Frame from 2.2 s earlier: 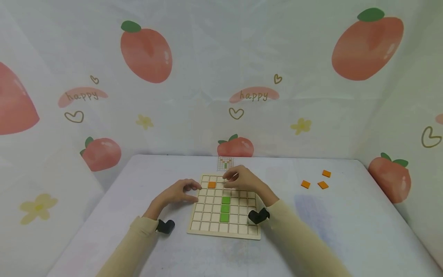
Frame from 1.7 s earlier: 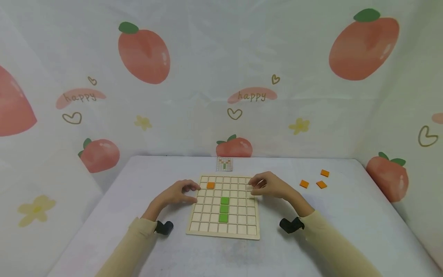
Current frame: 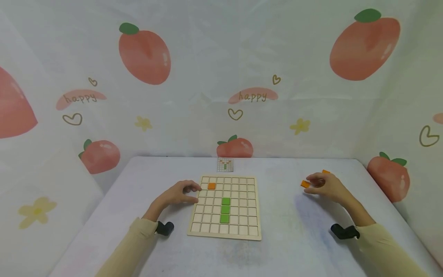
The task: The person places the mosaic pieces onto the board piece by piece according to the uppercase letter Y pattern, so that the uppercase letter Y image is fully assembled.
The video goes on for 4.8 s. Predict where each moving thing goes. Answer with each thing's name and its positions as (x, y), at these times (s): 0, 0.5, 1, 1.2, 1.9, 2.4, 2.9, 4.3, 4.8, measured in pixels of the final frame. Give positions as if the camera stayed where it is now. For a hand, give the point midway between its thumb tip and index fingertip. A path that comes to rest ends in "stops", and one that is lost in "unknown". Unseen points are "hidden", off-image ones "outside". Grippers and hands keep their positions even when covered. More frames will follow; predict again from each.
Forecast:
orange square mosaic tile: (305, 184) (304, 184) (305, 183) (305, 184) (300, 185) (288, 188) (274, 193) (230, 191) (222, 193)
right hand: (305, 187) (304, 186) (305, 187) (305, 187) (300, 188) (288, 191) (274, 196) (227, 194) (219, 195)

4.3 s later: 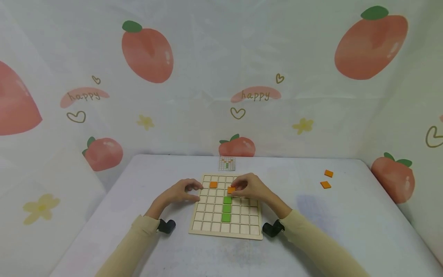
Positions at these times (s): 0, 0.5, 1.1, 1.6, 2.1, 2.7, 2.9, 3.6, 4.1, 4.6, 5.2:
orange square mosaic tile: (232, 190) (224, 192) (221, 192) stops
right hand: (229, 193) (221, 194) (217, 193) (217, 194) (218, 194) (239, 191) (252, 190) (297, 191) (323, 187) stops

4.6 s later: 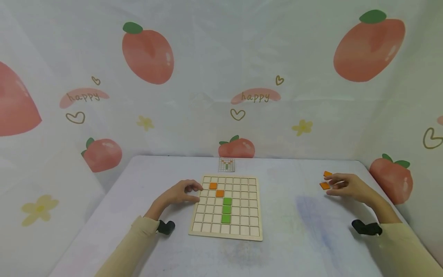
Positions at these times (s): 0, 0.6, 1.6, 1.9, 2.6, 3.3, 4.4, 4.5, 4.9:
orange square mosaic tile: (325, 185) (325, 185) (324, 188) (322, 188) (305, 190) (281, 194) (248, 192) (246, 192) (240, 192)
right hand: (327, 187) (324, 189) (325, 191) (325, 191) (305, 193) (281, 198) (246, 196) (244, 196) (237, 195)

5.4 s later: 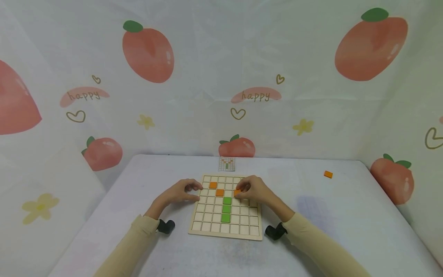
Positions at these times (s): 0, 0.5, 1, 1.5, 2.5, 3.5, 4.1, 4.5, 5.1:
right hand: (234, 195) (233, 196) (233, 196) (248, 194) (312, 191) (328, 175) stops

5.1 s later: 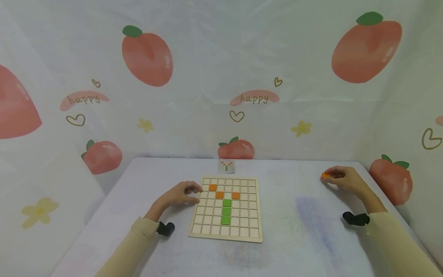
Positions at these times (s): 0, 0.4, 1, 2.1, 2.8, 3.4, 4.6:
orange square mosaic tile: (325, 176) (321, 181) (309, 190) (274, 195) (254, 190) (245, 188) (244, 188)
right hand: (325, 178) (321, 183) (308, 192) (273, 198) (252, 194) (243, 191) (241, 190)

